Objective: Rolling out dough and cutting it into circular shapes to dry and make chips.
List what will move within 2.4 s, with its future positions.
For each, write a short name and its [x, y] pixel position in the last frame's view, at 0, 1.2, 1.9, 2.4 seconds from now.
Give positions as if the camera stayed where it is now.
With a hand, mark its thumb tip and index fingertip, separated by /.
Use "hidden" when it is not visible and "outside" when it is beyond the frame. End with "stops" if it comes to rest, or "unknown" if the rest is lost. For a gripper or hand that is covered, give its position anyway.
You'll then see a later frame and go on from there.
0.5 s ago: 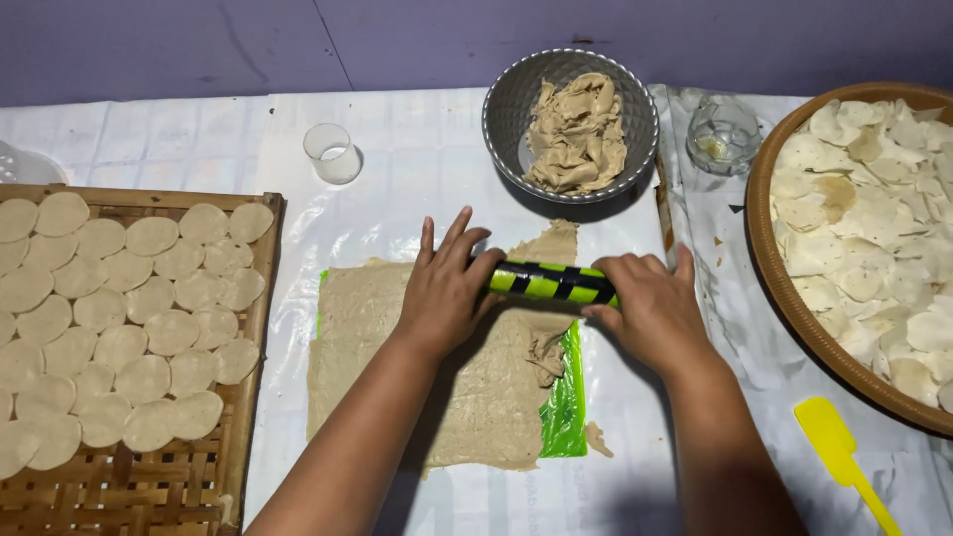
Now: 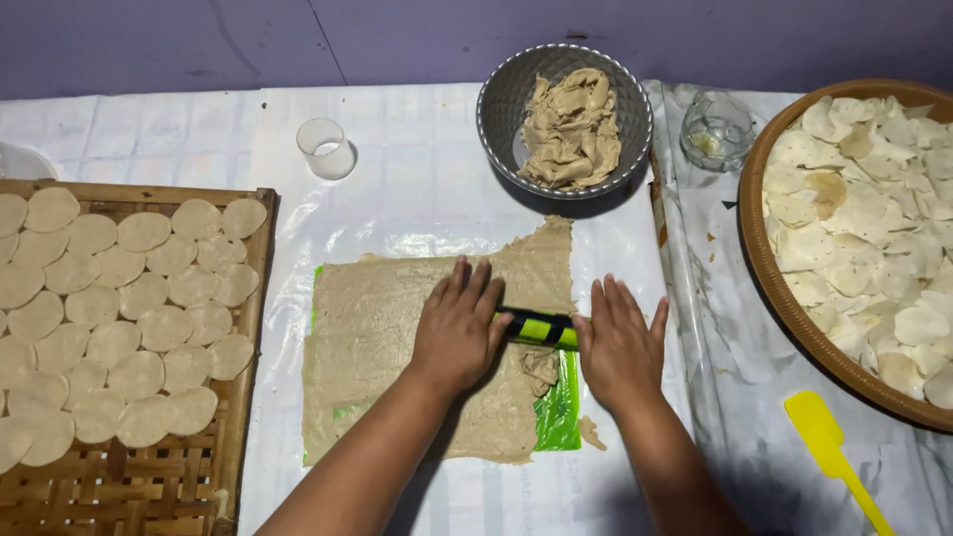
green and black striped rolling pin: [539, 329] [535, 291] [541, 353] [550, 359]
left hand: [513, 315]/[501, 281] [493, 259]/[478, 221] [509, 317]/[488, 275] [517, 389]/[502, 343]
right hand: [578, 311]/[594, 287] [574, 251]/[580, 231] [571, 304]/[576, 281] [589, 385]/[579, 334]

